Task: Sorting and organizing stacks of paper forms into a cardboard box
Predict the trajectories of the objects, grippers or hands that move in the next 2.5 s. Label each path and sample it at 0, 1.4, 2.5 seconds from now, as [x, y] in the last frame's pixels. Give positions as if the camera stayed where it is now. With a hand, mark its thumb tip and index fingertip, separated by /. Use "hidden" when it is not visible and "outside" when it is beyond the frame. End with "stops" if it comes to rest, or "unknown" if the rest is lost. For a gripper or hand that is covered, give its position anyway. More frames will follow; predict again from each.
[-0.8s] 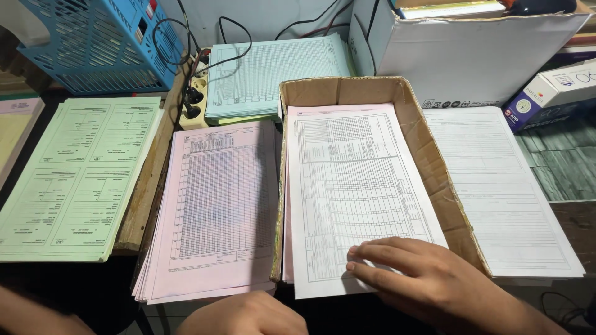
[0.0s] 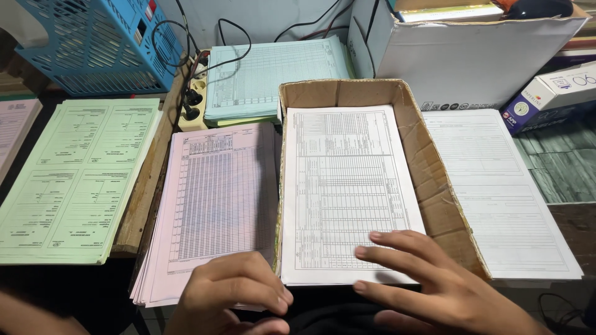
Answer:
pink form sheet: [221, 208] [219, 209] [217, 196]
white lined form sheet: [496, 191] [492, 191] [494, 173]
left hand: [283, 323]/[284, 306] [238, 288]/[242, 259] [211, 249]/[209, 241]
right hand: [377, 313]/[363, 278] [496, 279]/[479, 258] [512, 261]/[474, 236]

